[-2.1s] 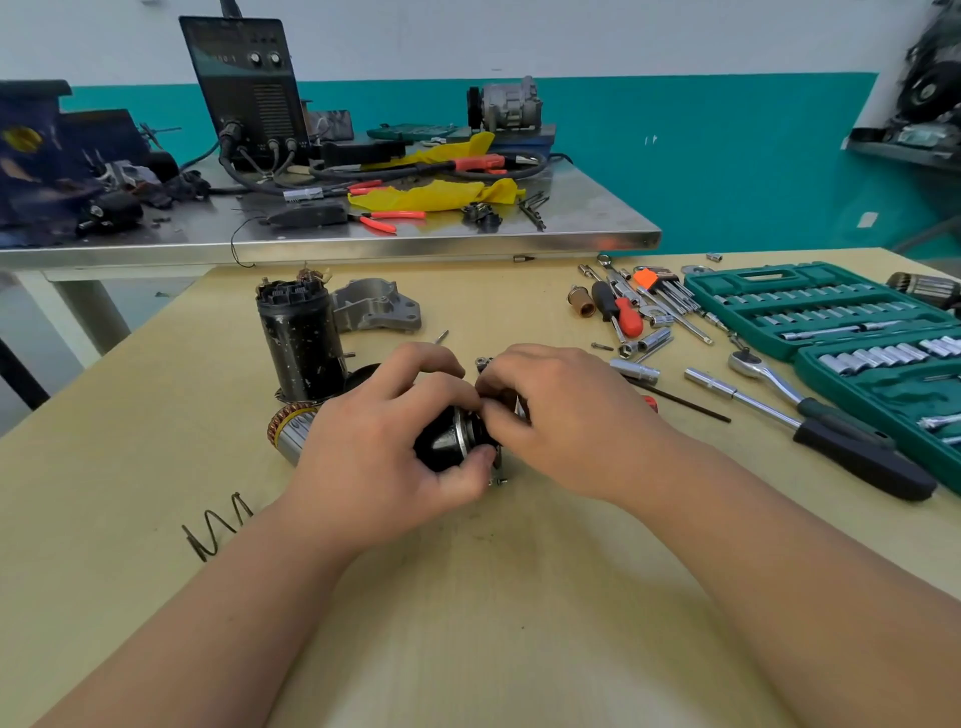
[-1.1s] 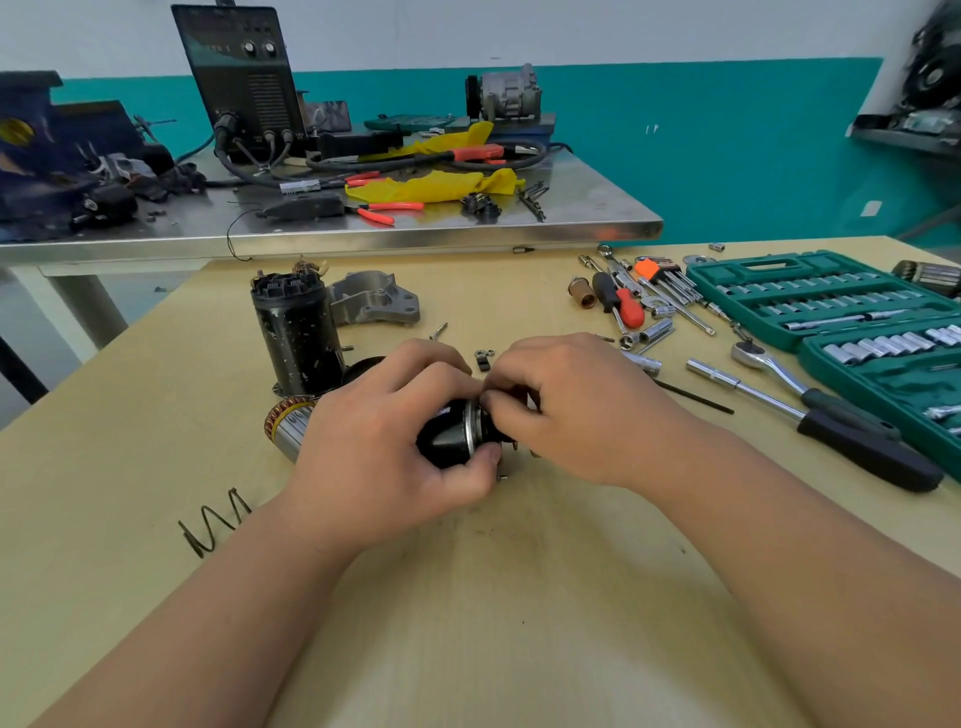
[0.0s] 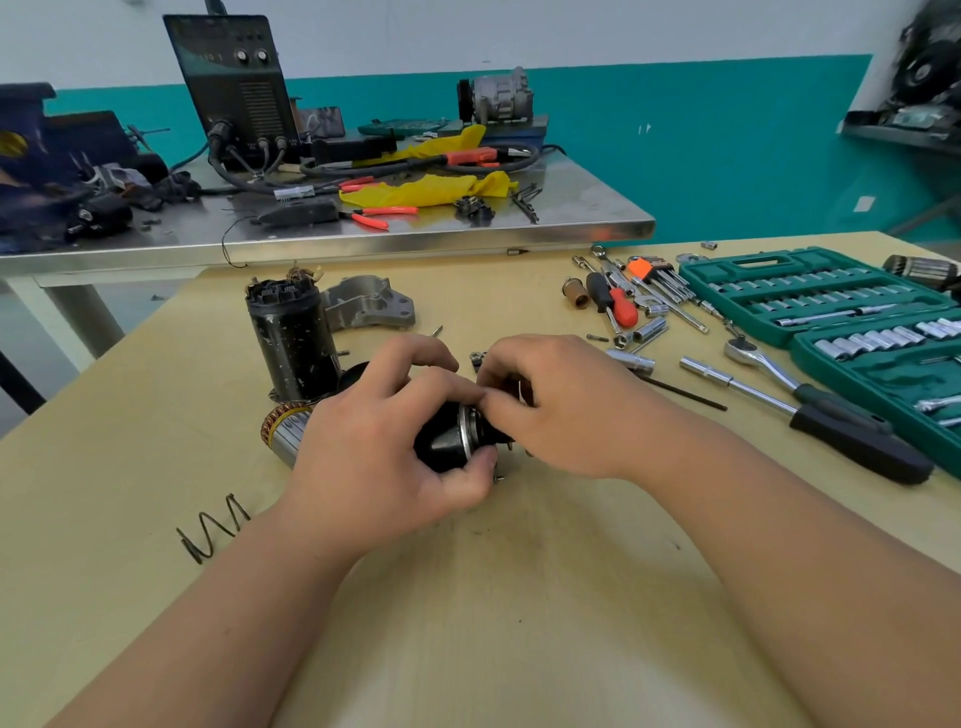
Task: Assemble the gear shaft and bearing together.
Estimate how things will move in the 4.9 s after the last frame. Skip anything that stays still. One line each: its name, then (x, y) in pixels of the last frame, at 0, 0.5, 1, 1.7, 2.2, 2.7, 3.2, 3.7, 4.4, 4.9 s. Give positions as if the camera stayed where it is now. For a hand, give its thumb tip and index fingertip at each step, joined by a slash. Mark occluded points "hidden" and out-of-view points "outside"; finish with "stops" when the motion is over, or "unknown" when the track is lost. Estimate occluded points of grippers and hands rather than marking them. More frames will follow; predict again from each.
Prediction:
starter gear shaft assembly with black solenoid and plate: (458, 435) (473, 425) (462, 415) (445, 411) (451, 416) (452, 418) (453, 418) (451, 412) (450, 415) (454, 421)
left hand: (492, 448)/(478, 397) (483, 432)/(465, 386) (471, 426)/(457, 380) (451, 412)/(433, 369) (459, 419)/(443, 377) (460, 419)/(440, 376) (463, 420)/(446, 377) (456, 419)/(438, 378) (455, 422)/(445, 379) (462, 429)/(451, 378)
right hand: (473, 391)/(475, 403) (646, 310)/(632, 323) (652, 344)/(654, 341) (520, 325)/(509, 326) (525, 328)/(513, 333) (511, 332)/(504, 334) (511, 324)/(532, 298) (551, 284)/(523, 275) (554, 287)/(536, 319) (556, 291)/(522, 298)

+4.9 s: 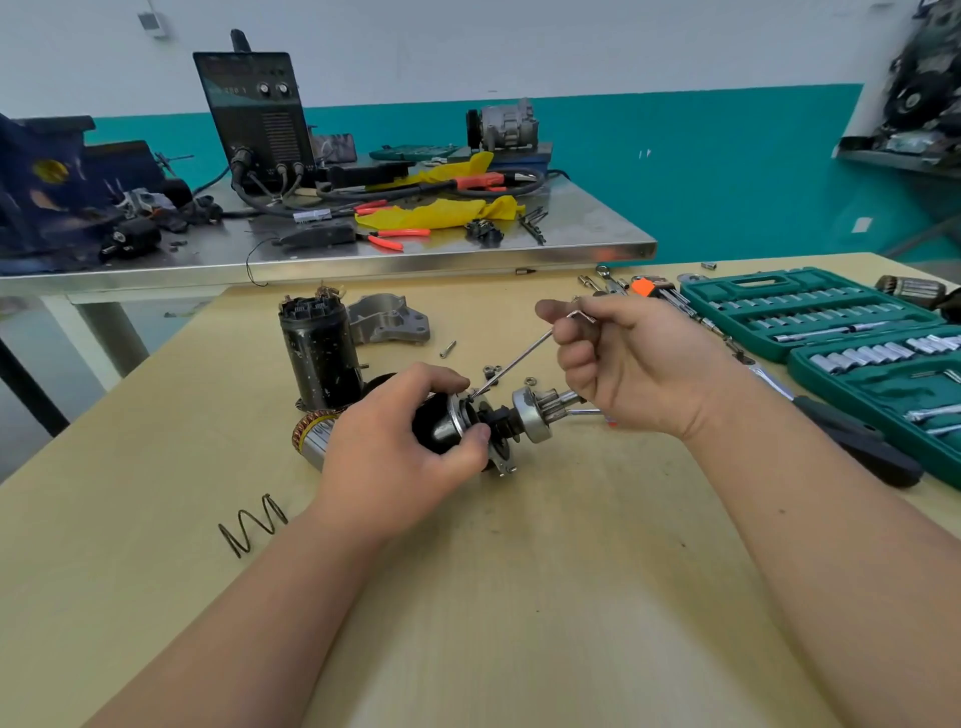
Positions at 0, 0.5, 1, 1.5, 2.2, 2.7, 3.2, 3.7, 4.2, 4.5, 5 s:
right hand: (567, 308)/(537, 314) (562, 292)/(549, 327) (570, 300)/(570, 313) (562, 303)/(553, 314) (566, 321)/(557, 328) (563, 315)/(561, 344) (568, 307)/(558, 326) (577, 317)/(545, 315) (569, 316)/(557, 310) (573, 306)/(556, 314) (565, 347)/(548, 339)

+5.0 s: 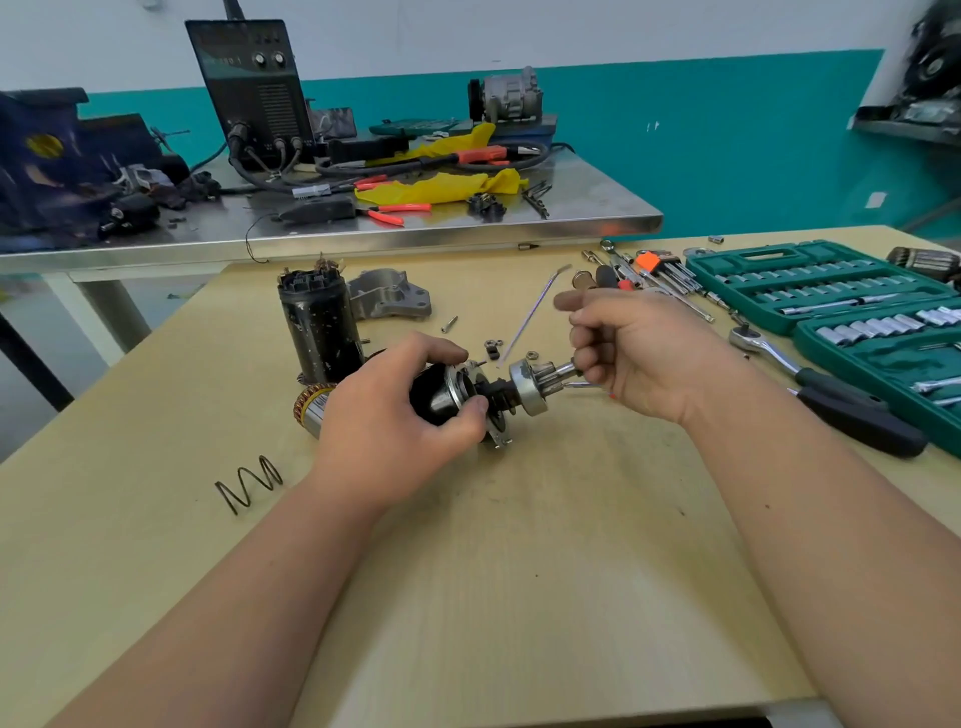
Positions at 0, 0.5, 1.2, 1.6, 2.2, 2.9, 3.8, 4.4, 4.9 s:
starter gear shaft assembly with black solenoid and plate: (473, 395) (466, 387) (445, 374) (451, 385) (451, 389) (451, 391) (474, 395) (481, 398) (464, 393)
long silver hex key: (535, 311) (494, 307) (479, 271) (413, 276) (398, 273) (426, 280) (480, 332) (465, 291) (430, 306)
left hand: (483, 402)/(468, 353) (476, 395)/(466, 351) (451, 376)/(442, 346) (455, 389)/(448, 349) (458, 396)/(452, 353) (458, 395)/(449, 356) (474, 394)/(482, 367) (485, 409)/(502, 378) (471, 396)/(478, 390)
right hand: (566, 318)/(549, 309) (591, 293)/(575, 284) (529, 291)/(529, 290) (523, 337)/(519, 345) (516, 326)/(515, 338) (521, 327)/(519, 337) (518, 346)/(527, 371) (497, 313)/(537, 350) (513, 344)/(529, 348)

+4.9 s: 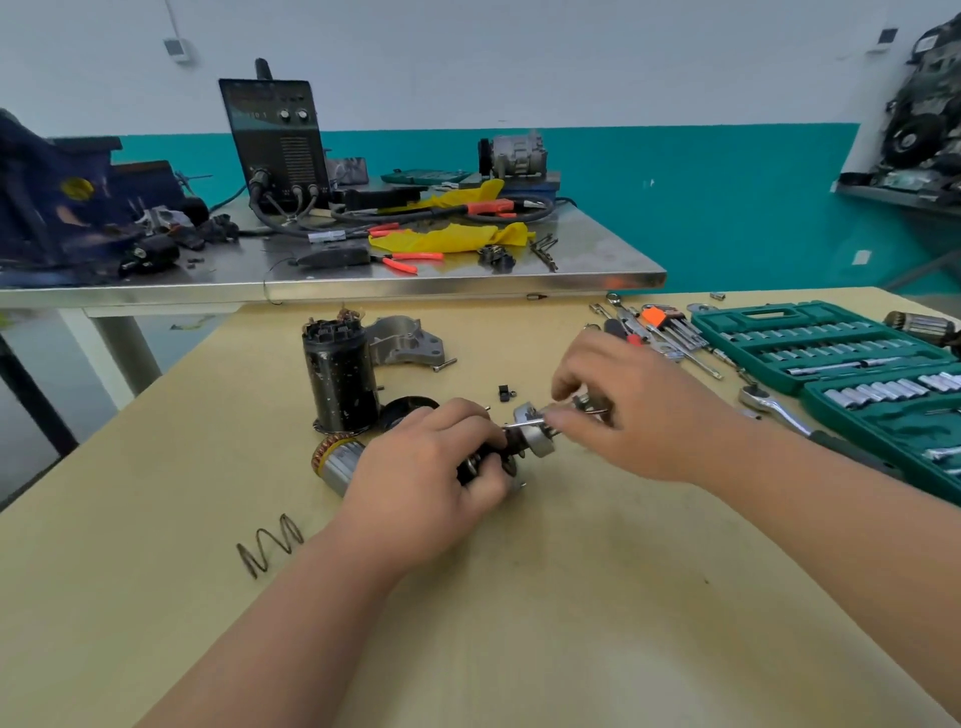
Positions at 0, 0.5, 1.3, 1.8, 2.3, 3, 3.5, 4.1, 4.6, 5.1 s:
starter gear shaft assembly with black solenoid and plate: (493, 452) (500, 438) (496, 444) (491, 447) (495, 454) (514, 463) (521, 475) (512, 478) (515, 479) (524, 481)
long silver hex key: (539, 422) (552, 392) (545, 390) (540, 393) (543, 410) (590, 373) (634, 415) (628, 562) (557, 526) (609, 553)
left hand: (501, 457)/(504, 448) (502, 446)/(509, 433) (497, 443)/(507, 423) (491, 455)/(496, 363) (489, 464)/(507, 395) (529, 491)/(520, 402) (552, 512)/(538, 455) (548, 506)/(527, 421) (554, 502)/(528, 422) (558, 503)/(521, 425)
right hand: (543, 406)/(557, 408) (596, 371)/(584, 357) (590, 365)/(582, 358) (585, 369)/(579, 367) (591, 382)/(582, 371) (641, 344)/(627, 337) (588, 413)/(600, 431) (524, 436)/(511, 448) (523, 437)/(514, 450) (529, 437)/(529, 472)

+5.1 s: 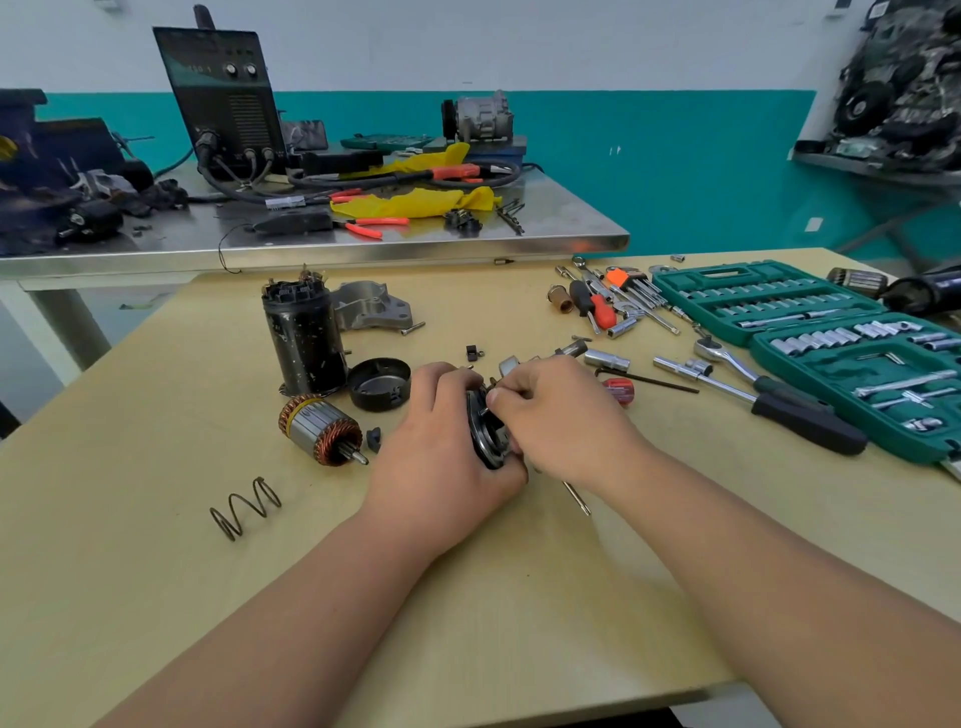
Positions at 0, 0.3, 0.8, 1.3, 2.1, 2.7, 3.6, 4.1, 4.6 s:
starter gear shaft assembly with black solenoid and plate: (488, 429) (490, 429) (493, 428) (492, 424) (495, 425) (496, 424) (458, 402) (453, 412) (449, 436)
long silver hex key: (569, 489) (551, 474) (543, 461) (517, 485) (530, 470) (517, 468) (636, 434) (625, 466) (625, 466)
stubby screwdriver with translucent red handle: (617, 392) (617, 392) (617, 392) (617, 392) (617, 392) (617, 392) (617, 392) (585, 377) (539, 397)
left hand: (521, 448)/(484, 376) (532, 453)/(478, 390) (529, 449)/(476, 402) (527, 444)/(477, 393) (524, 449)/(477, 393) (516, 447)/(471, 394) (489, 420)/(460, 395) (458, 413)/(450, 397) (419, 400)/(454, 409)
right hand: (492, 387)/(493, 420) (493, 392)/(501, 425) (484, 396)/(497, 415) (510, 393)/(507, 417) (495, 396)/(506, 420) (487, 397)/(500, 415) (598, 377)/(606, 405) (579, 391)/(564, 383) (531, 425)/(512, 413)

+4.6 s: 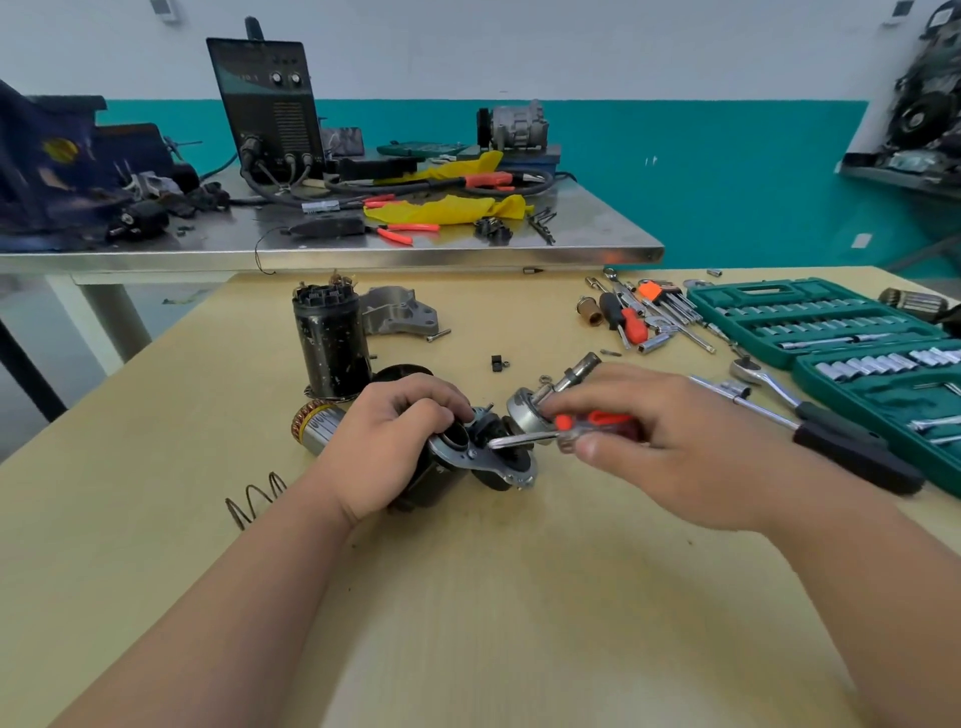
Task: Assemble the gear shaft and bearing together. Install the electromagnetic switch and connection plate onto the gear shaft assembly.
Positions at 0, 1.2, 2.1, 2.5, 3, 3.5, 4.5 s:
starter gear shaft assembly with black solenoid and plate: (470, 449) (464, 455) (465, 450) (465, 451) (462, 452) (463, 445) (520, 426)
stubby screwdriver with translucent red handle: (574, 431) (539, 418) (522, 409) (513, 403) (515, 411) (505, 396) (636, 417)
left hand: (441, 411)/(477, 422) (443, 415)/(478, 422) (440, 409)/(477, 420) (441, 411)/(476, 421) (438, 413)/(475, 427) (425, 393)/(468, 408) (511, 412)/(512, 377)
right hand: (557, 444)/(537, 431) (529, 428)/(519, 416) (509, 364)/(518, 375) (492, 366)/(500, 381) (470, 431)/(480, 404) (483, 343)/(530, 386) (626, 409)/(649, 415)

